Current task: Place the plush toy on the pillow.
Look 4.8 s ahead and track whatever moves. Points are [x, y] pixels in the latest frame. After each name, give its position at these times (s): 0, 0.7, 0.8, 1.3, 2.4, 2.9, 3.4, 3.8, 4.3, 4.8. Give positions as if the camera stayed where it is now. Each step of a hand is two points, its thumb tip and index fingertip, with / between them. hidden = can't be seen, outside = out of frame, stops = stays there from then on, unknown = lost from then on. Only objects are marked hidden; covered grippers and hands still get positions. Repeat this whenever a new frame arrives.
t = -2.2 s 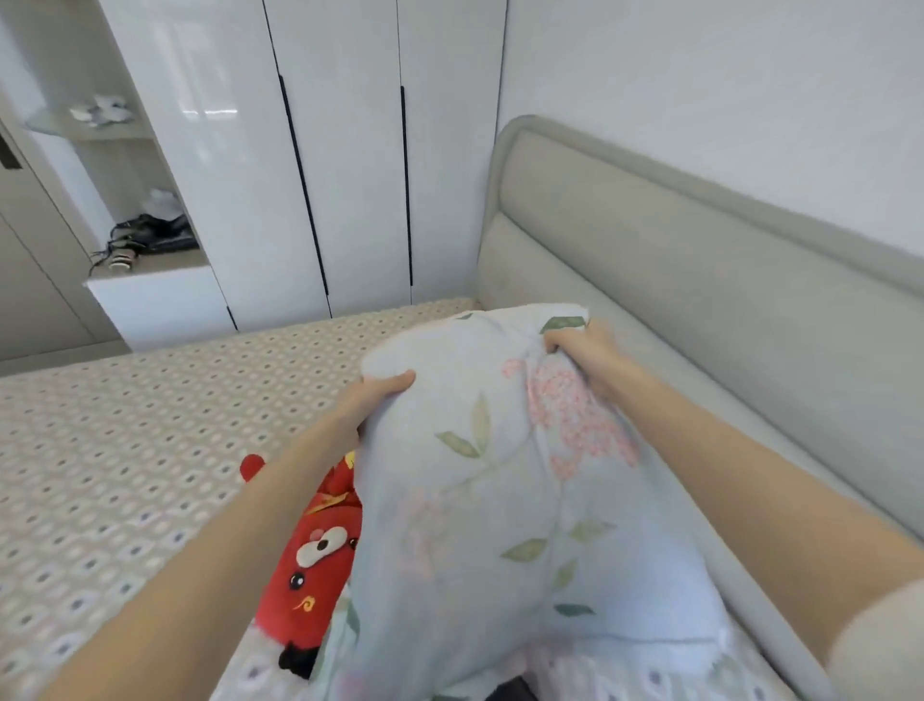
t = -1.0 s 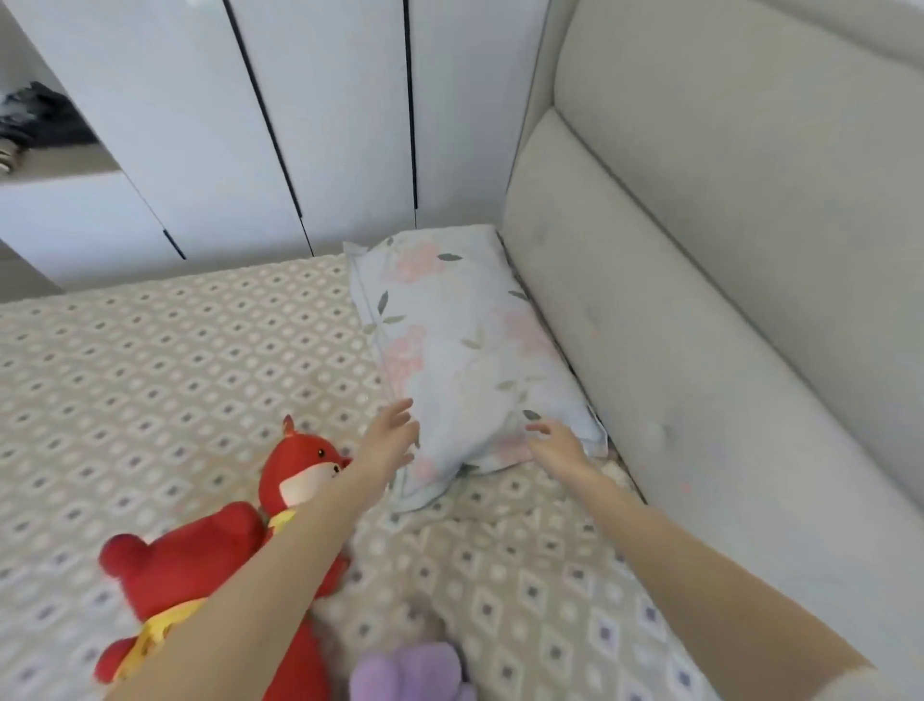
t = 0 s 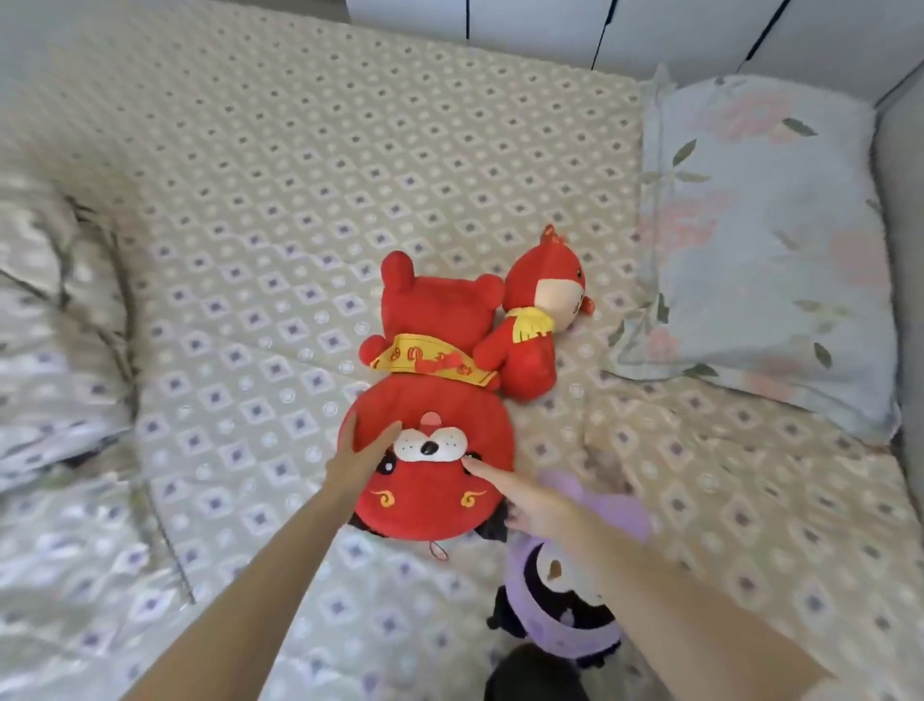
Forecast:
large red plush dog with black ears: [432, 408] [384, 379] [394, 375] [530, 448] [563, 453] [526, 422] [682, 356] [923, 406] [880, 431] [868, 422]
left hand: [404, 419]/[362, 408] [339, 436]/[339, 439] [348, 439]/[343, 451] [425, 483]/[447, 373] [532, 406]/[529, 397] [471, 382]/[482, 361] [768, 305]/[807, 269] outside outside outside
right hand: [456, 463]/[469, 471] [413, 430]/[418, 388] [414, 411]/[409, 370] [485, 400]/[475, 339] [660, 369]/[678, 346] [609, 455]/[618, 388] outside outside outside outside

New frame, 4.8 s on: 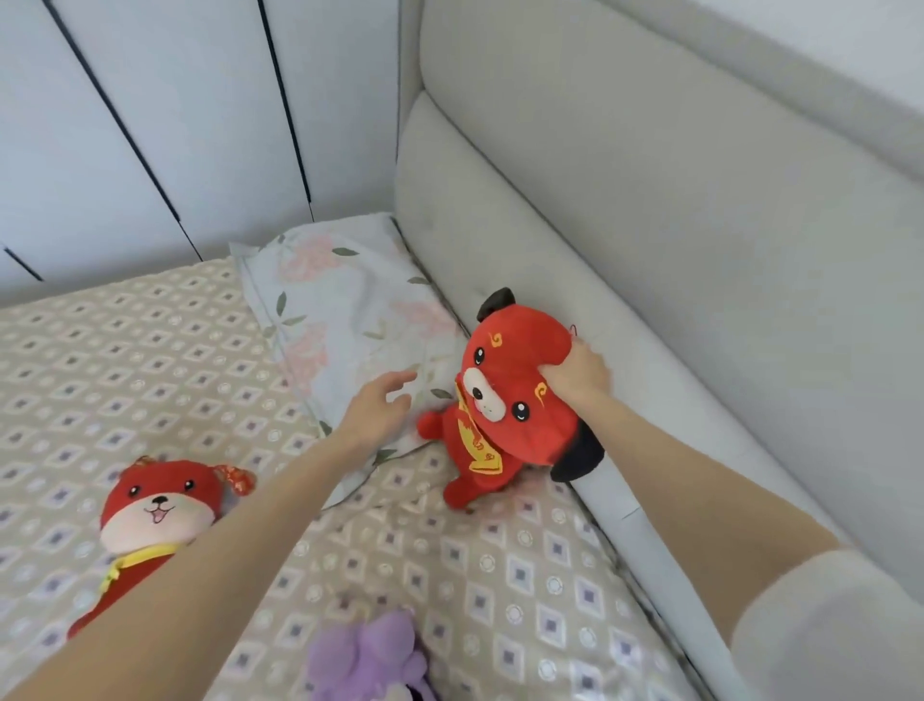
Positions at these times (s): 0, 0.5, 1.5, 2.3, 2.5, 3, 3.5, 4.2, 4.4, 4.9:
large red plush dog with black ears: [508, 402] [509, 402] [531, 385] stops
small red plush dog with yellow collar: [153, 532] [153, 532] [151, 548] [159, 560] [178, 529] [240, 540] [361, 478] [403, 460] stops
left hand: [403, 394]/[414, 370] [358, 415]/[370, 387] [109, 618]/[71, 612] [85, 589]/[93, 578] [49, 591]/[54, 584] [69, 557]/[87, 550] [234, 502]/[235, 473] [262, 503]/[273, 488] [268, 503]/[280, 488] [263, 522]/[278, 511]
right hand: [542, 365]/[567, 335] [513, 364]/[527, 323] [267, 610]/[260, 599] [254, 537]/[267, 505] [236, 487]/[279, 439] [254, 478]/[324, 387] [355, 462]/[394, 391] [406, 439]/[440, 390] [411, 438]/[443, 385] [425, 453]/[423, 413]

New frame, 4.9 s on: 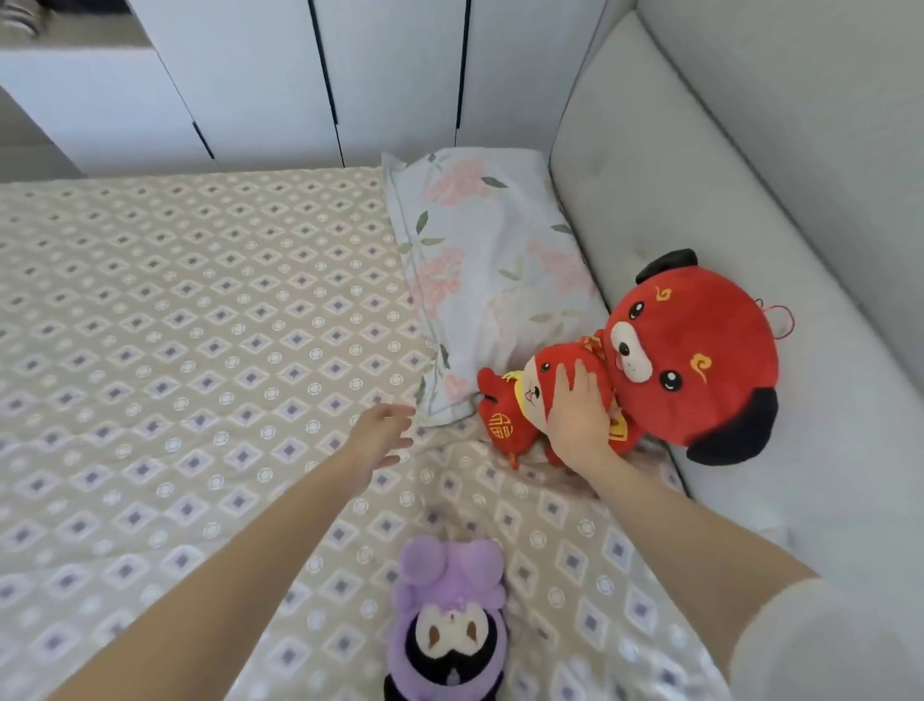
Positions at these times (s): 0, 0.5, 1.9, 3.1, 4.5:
purple and black plush toy: [449, 622] [446, 626] [383, 452] [464, 430] [452, 430]
left hand: [405, 418]/[416, 412] [373, 484]/[385, 475] [301, 496]/[287, 492] [348, 465]/[357, 447] outside
right hand: [559, 400]/[565, 361] [452, 570]/[461, 523] [387, 473]/[458, 408] [452, 417]/[488, 371] outside

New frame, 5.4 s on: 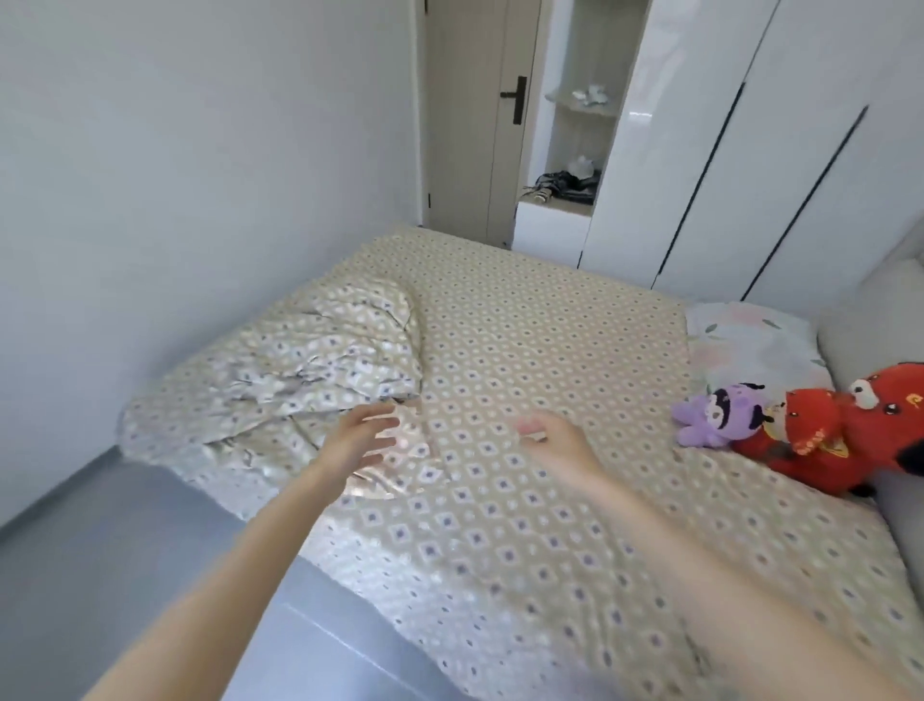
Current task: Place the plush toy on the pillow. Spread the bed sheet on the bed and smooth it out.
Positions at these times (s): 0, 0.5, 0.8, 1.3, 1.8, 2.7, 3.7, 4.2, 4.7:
beige diamond-patterned loose sheet: [325, 379] [325, 379] [325, 379] [340, 394] [345, 398] [336, 382] [377, 352] [387, 389] [393, 373]
left hand: [386, 420]/[396, 411] [136, 421]/[148, 412] [115, 397]/[125, 392] [156, 336]/[163, 338] [185, 337]/[194, 338] [274, 302]/[298, 289] [313, 187]/[315, 192] [301, 259]/[330, 236] [326, 251]/[335, 238]
right hand: [526, 439]/[511, 424] [270, 407]/[268, 405] [234, 388]/[232, 390] [235, 363]/[236, 372] [263, 370]/[267, 374] [310, 227]/[301, 226] [300, 276]/[348, 250] [349, 255]/[346, 241] [327, 218]/[328, 235]

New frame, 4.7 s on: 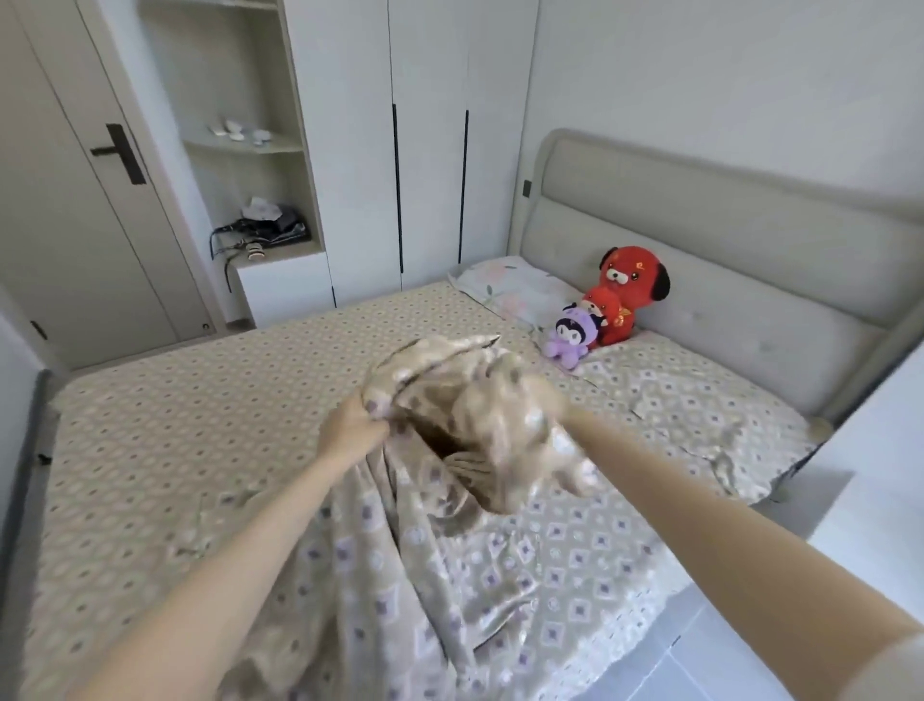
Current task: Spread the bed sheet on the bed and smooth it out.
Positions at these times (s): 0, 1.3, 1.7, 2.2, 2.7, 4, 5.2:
beige diamond-patterned loose sheet: [426, 506] [395, 532] [461, 500] [571, 462] [556, 439] [617, 217] [540, 303]
left hand: [404, 426]/[381, 405] [406, 471]/[392, 461] [426, 363]/[432, 368] [526, 335]/[537, 335] [513, 339]/[504, 321] [607, 117]/[612, 111] [483, 265]/[490, 268]
right hand: [512, 366]/[503, 386] [489, 390]/[470, 357] [542, 433]/[532, 390] [638, 431]/[639, 396] [615, 379]/[615, 369] [705, 104]/[715, 105] [542, 242]/[539, 244]

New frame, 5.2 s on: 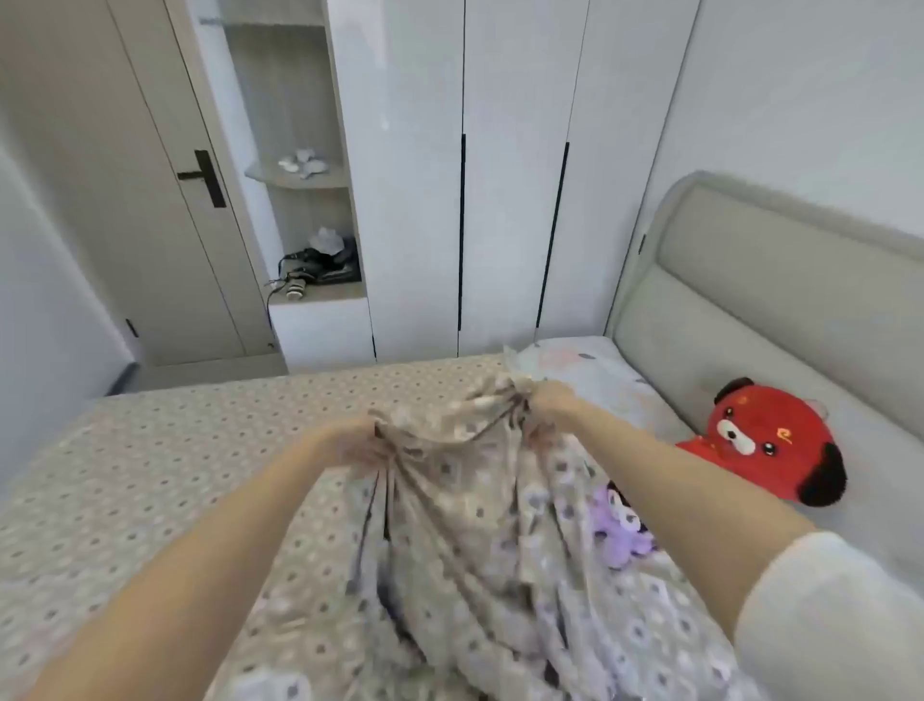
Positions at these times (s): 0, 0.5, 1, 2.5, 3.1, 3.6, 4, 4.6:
beige diamond-patterned loose sheet: [469, 542] [422, 571] [316, 697] outside outside outside hidden outside
left hand: [385, 437]/[398, 445] [389, 458]/[378, 410] outside outside outside outside unknown
right hand: [528, 403]/[524, 404] [475, 451]/[469, 441] outside/[435, 677] [378, 517]/[382, 546] [220, 660]/[184, 682] outside outside outside

